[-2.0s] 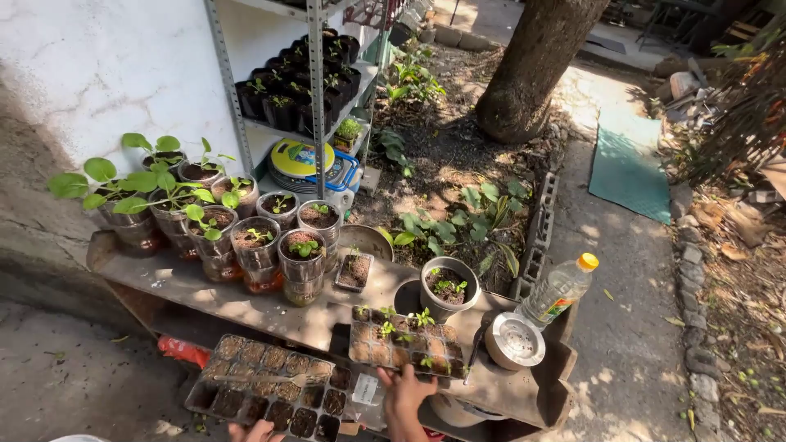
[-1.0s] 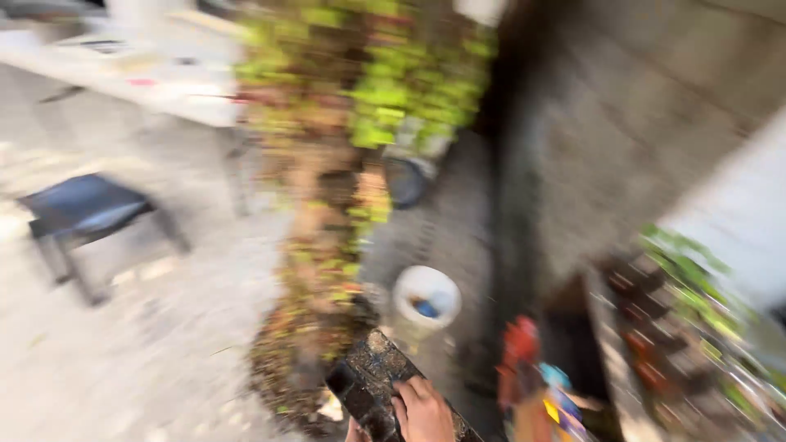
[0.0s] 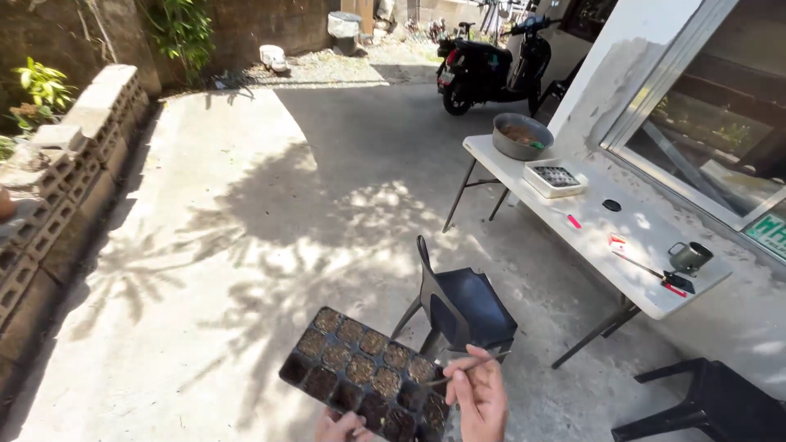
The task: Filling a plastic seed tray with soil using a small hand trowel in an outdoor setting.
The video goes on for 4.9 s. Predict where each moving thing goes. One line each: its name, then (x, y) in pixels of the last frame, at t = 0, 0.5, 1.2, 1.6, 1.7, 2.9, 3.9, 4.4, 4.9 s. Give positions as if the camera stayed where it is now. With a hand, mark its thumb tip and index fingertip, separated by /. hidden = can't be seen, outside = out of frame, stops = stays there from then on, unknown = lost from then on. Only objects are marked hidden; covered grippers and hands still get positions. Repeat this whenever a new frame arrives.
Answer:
black plastic seed tray: (365, 373) (362, 206) (434, 133) (470, 124) (481, 123) (512, 123) (521, 128) stops
metal fork: (461, 371) (438, 164) (493, 104) (518, 92) (525, 92) (538, 114) (531, 122) (538, 130) (542, 118)
left hand: (359, 394)/(355, 384) (361, 227)/(356, 224) (428, 145)/(422, 143) (464, 135)/(462, 134) (473, 132)/(470, 130) (506, 124)/(504, 126) (513, 126)/(514, 129) (517, 123)/(515, 133) (519, 117)/(515, 128)
right hand: (464, 370)/(465, 352) (447, 164)/(451, 165) (497, 104)/(499, 105) (524, 92)/(525, 92) (531, 93)/(532, 92) (544, 112)/(542, 113) (531, 123)/(527, 124) (542, 130)/(541, 131) (545, 119)/(545, 120)

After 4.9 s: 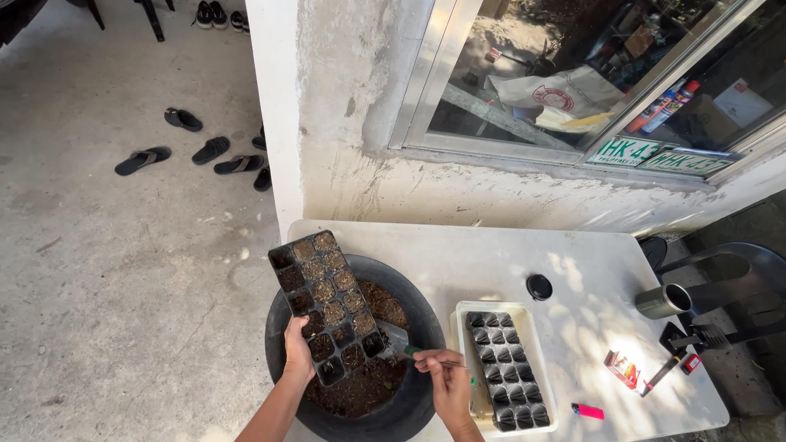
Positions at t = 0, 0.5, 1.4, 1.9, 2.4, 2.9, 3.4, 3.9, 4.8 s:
black plastic seed tray: (327, 308) (329, 307) (342, 305) (340, 305) (336, 300) (336, 301) (346, 311) (347, 313) (345, 332)
metal fork: (424, 355) (385, 356) (396, 355) (422, 356) (394, 356) (424, 341) (417, 329) (429, 336) (395, 335)
left hand: (307, 321)/(297, 316) (313, 319)/(306, 312) (329, 316)/(310, 309) (325, 314)/(307, 303) (321, 311)/(311, 295) (322, 314)/(302, 301) (329, 321)/(319, 311) (325, 317)/(312, 301) (324, 338)/(311, 319)
right hand: (438, 358)/(441, 361) (394, 367)/(393, 373) (408, 359)/(408, 366) (430, 348)/(432, 353) (407, 369)/(408, 376) (431, 343)/(428, 350) (417, 324)/(416, 330) (440, 329)/(443, 331) (396, 331)/(397, 336)

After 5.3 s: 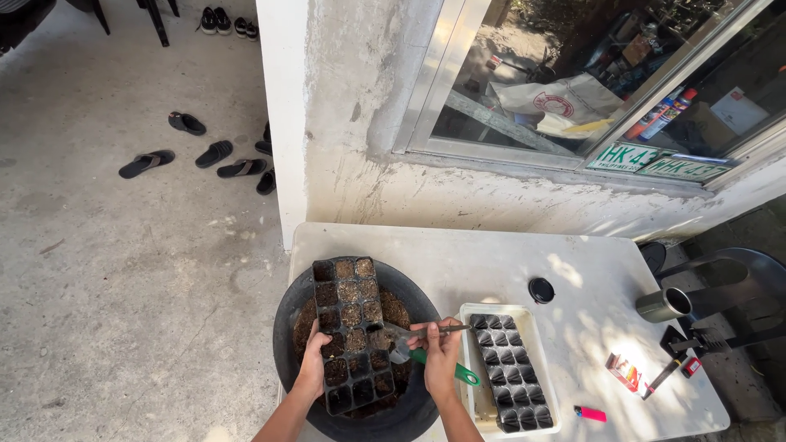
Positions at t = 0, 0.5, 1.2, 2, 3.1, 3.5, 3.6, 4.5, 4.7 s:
black plastic seed tray: (352, 334) (348, 342) (355, 348) (357, 349) (352, 336) (358, 347) (356, 345) (366, 353) (365, 346)
metal fork: (426, 331) (420, 331) (410, 318) (423, 321) (425, 347) (432, 371) (436, 370) (423, 392) (424, 360)
left hand: (330, 338)/(317, 318) (324, 344)/(310, 318) (331, 356)/(318, 322) (332, 357)/(319, 323) (372, 353)/(372, 326) (370, 382)/(381, 353) (369, 389)/(377, 345) (340, 376)/(329, 340) (344, 372)/(331, 330)
right hand: (434, 325)/(437, 330) (429, 324)/(425, 327) (410, 312)/(410, 315) (431, 315)/(434, 320) (429, 344)/(429, 351) (439, 367)/(438, 373) (439, 367)/(438, 373) (457, 415)/(459, 410) (452, 396)/(454, 386)

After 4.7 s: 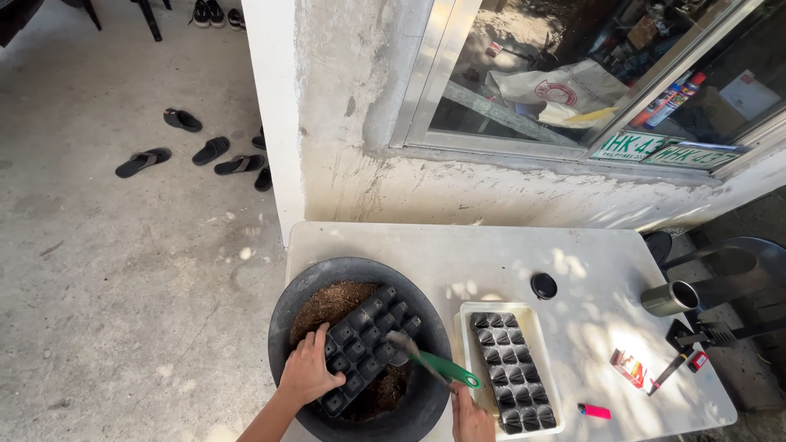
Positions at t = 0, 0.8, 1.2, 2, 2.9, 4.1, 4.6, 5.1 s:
black plastic seed tray: (362, 349) (354, 348) (354, 350) (353, 343) (363, 334) (359, 328) (342, 305) (340, 311)
metal fork: (424, 360) (394, 335) (401, 328) (430, 337) (385, 360) (377, 368) (375, 364) (363, 375)
left hand: (341, 375)/(327, 333) (334, 375)/(316, 330) (332, 376)/(316, 331) (330, 376)/(310, 332) (346, 371)/(322, 330) (349, 351)/(338, 348) (349, 346)/(338, 340) (341, 345)/(334, 336)
right hand: (452, 396)/(454, 386) (410, 367)/(409, 355) (410, 356)/(411, 353) (429, 364)/(431, 367) (405, 399)/(409, 402) (392, 415)/(393, 417) (376, 409)/(378, 419) (380, 415)/(380, 428)

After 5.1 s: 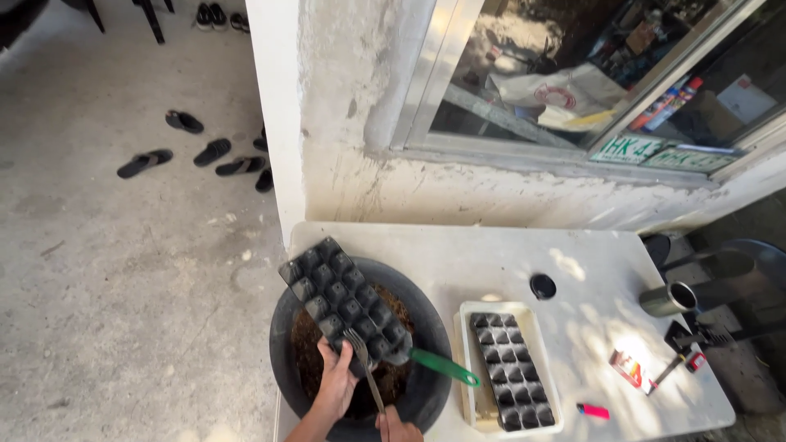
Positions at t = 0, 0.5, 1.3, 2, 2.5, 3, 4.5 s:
black plastic seed tray: (345, 306) (344, 302) (355, 308) (357, 337) (358, 333) (359, 333) (363, 344)
metal fork: (367, 370) (411, 361) (425, 348) (392, 334) (413, 341) (391, 354) (381, 316)
left hand: (346, 339)/(339, 331) (343, 337)/(336, 327) (340, 336)/(340, 325) (333, 338)/(322, 326) (354, 346)/(338, 322) (358, 341)/(343, 323) (350, 340)/(339, 340)
right hand: (384, 409)/(383, 421) (400, 399)/(403, 405) (423, 379)/(420, 379) (405, 348)/(394, 332) (421, 377)/(421, 378) (401, 388)/(404, 392) (396, 355)/(397, 362)

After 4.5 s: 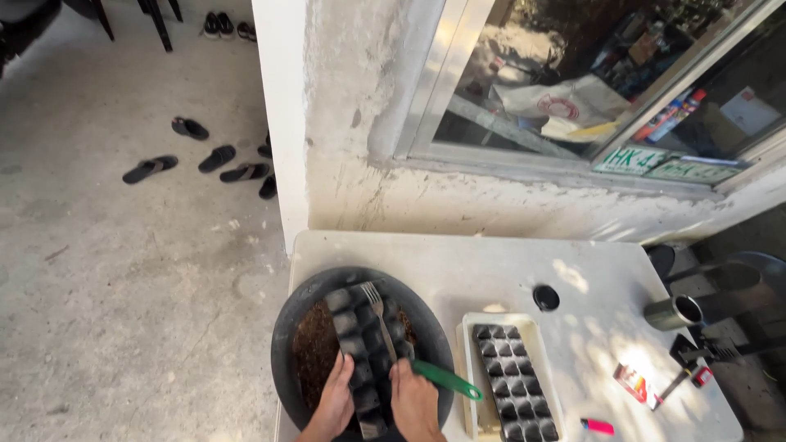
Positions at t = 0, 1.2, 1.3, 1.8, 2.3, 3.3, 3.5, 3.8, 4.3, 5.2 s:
black plastic seed tray: (365, 354) (360, 334) (371, 349) (389, 370) (420, 331) (527, 381) (528, 391) (515, 391) stops
metal fork: (383, 325) (420, 391) (419, 390) (415, 386) (410, 381) (410, 381) (410, 381) (410, 381) (410, 381) (420, 407)
green-handled hand trowel: (429, 371) (429, 371) (429, 371) (429, 371) (429, 371) (429, 371) (429, 371) (429, 371) (419, 355) (421, 352)
left hand: (351, 349)/(341, 349) (359, 373)/(371, 337) (368, 379)/(387, 360) (380, 400)/(384, 372) (306, 334)/(317, 321) (336, 335)/(343, 334) (350, 351)/(352, 349) (365, 368)/(368, 351) (380, 366)/(389, 332) (358, 369)/(383, 373)
right hand: (397, 365)/(398, 372) (424, 407)/(431, 417) (427, 411)/(433, 406) (453, 392)/(449, 370) (448, 394)/(467, 358) (560, 430)/(569, 408) (555, 435)/outside (475, 403)/(482, 386) (441, 366)/(425, 349) (447, 429)/(439, 421)

